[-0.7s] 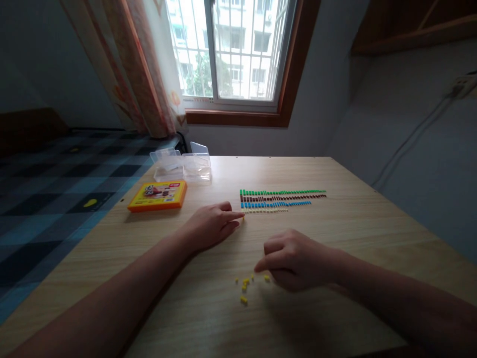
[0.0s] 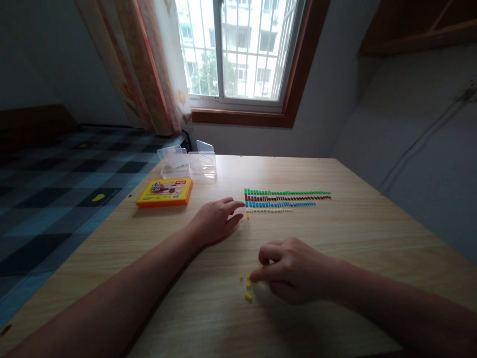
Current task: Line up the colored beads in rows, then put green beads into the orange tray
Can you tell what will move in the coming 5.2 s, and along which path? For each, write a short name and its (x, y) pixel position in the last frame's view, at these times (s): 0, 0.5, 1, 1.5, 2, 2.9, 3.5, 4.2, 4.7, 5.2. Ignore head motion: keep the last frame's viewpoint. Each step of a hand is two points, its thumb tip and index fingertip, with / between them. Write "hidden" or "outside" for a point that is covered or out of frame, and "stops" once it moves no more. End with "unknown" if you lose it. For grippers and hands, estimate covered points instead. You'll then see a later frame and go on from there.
yellow bead: (250, 277) (261, 229) (261, 227) (260, 226) (254, 221) (249, 216) stops
left hand: (240, 215)/(245, 207) (244, 226)/(248, 229) (249, 235)/(259, 236) (247, 231)/(253, 233) (231, 210)/(235, 211) (237, 217)/(244, 218) stops
right hand: (272, 279)/(251, 282) (273, 232)/(259, 231) (271, 228)/(260, 229) (271, 230)/(257, 229) (260, 226)/(250, 225) (258, 221)/(247, 217) (259, 221)/(247, 216) (258, 220)/(248, 217) (259, 280)/(251, 281) (251, 305)/(254, 299)

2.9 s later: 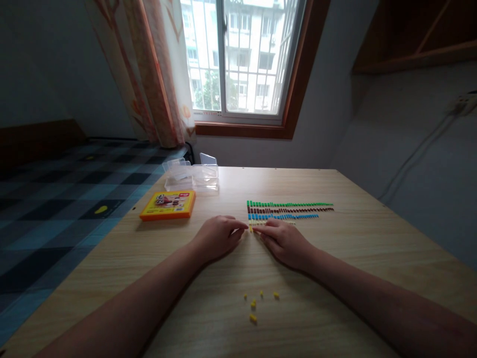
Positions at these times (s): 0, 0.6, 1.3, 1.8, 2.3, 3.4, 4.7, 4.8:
yellow bead: (253, 319) (253, 319) (253, 319) (253, 319) (252, 314) (266, 243) (264, 240) (262, 237)
right hand: (262, 235)/(250, 230) (263, 234)/(251, 229) (263, 233)/(251, 230) (265, 300)/(257, 301) (258, 328)/(260, 321) (268, 242)/(268, 247) (270, 243)/(264, 245) (269, 239)/(261, 240)

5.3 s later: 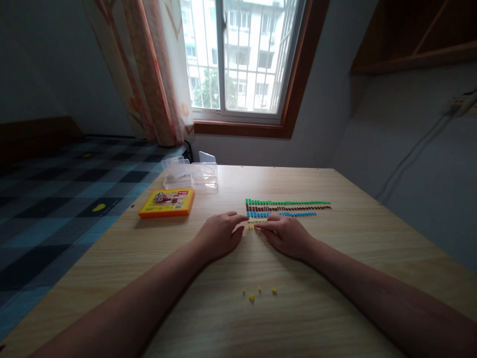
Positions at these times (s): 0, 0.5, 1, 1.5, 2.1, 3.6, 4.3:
yellow bead: (252, 297) (252, 297) (252, 297) (252, 297) (255, 296) (256, 258) (258, 228)
left hand: (242, 227)/(249, 221) (241, 228)/(248, 221) (245, 238)/(240, 239) (250, 281)/(232, 270) (250, 297)/(236, 279) (246, 254)/(253, 259) (244, 252)/(250, 256)
right hand: (262, 231)/(254, 229) (262, 230)/(254, 229) (266, 238)/(257, 237) (277, 288)/(279, 283) (275, 283)/(286, 279) (265, 259)/(260, 262) (266, 231)/(259, 231)

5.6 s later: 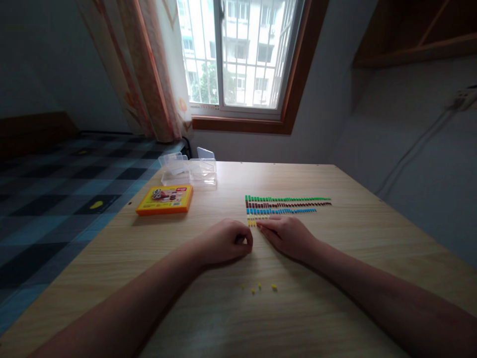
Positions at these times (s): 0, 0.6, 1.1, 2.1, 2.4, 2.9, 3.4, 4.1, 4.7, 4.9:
small yellow bead: (260, 287) (260, 287) (260, 287) (259, 286) (259, 288) (261, 258) (266, 229) (260, 225) stops
small yellow bead: (243, 288) (243, 288) (244, 288) (245, 288) (245, 290) (249, 265) (256, 240) stops
left hand: (243, 248)/(249, 252) (246, 253)/(248, 255) (240, 281)/(245, 279) (240, 288)/(246, 284) (240, 290)/(244, 286) (242, 263)/(246, 267) (252, 241)/(257, 244) (245, 239)/(255, 241) (250, 235)/(259, 233) (250, 235)/(260, 232)
right hand: (263, 228)/(257, 230) (264, 229)/(256, 228) (269, 276)/(264, 279) (265, 286)/(260, 291) (267, 285)/(262, 293) (267, 257)/(266, 262) (271, 228)/(265, 227) (266, 227)/(259, 229) stops

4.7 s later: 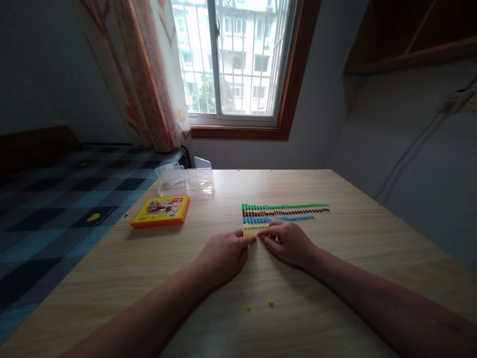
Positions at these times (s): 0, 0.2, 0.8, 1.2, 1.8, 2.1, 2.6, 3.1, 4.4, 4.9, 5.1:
small yellow bead: (252, 254) (252, 255) (252, 258) (252, 258) (257, 256) (260, 236) stops
left hand: (247, 246)/(257, 243) (248, 246)/(258, 242) (241, 247)/(254, 248) (237, 242)/(246, 248) (229, 233)/(236, 240) (230, 234)/(236, 241) (231, 236)/(237, 243) (233, 241)/(239, 249) (238, 249)/(239, 258) stops
right hand: (264, 238)/(257, 239) (264, 237)/(257, 239) (263, 238)/(256, 238) (266, 239)/(257, 241) (266, 255)/(258, 261) (268, 239)/(261, 242) (267, 238)/(259, 240) (269, 254)/(262, 257) (271, 296)/(276, 292) (272, 300)/(275, 293) (272, 300)/(275, 293)

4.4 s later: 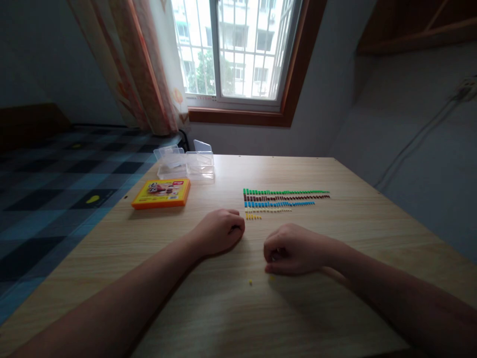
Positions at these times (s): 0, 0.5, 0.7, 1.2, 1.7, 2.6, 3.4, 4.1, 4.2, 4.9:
small yellow bead: (268, 273) (268, 275) (268, 277) (268, 278) (268, 269) (267, 262) (264, 219) stops
right hand: (270, 273)/(274, 269) (271, 276)/(273, 270) (271, 276)/(273, 270) (271, 279)/(273, 270) (272, 268)/(269, 267) (274, 259)/(268, 264) (269, 220)/(263, 223) (268, 219)/(262, 220) (269, 217)/(262, 218) (281, 280)/(275, 286)

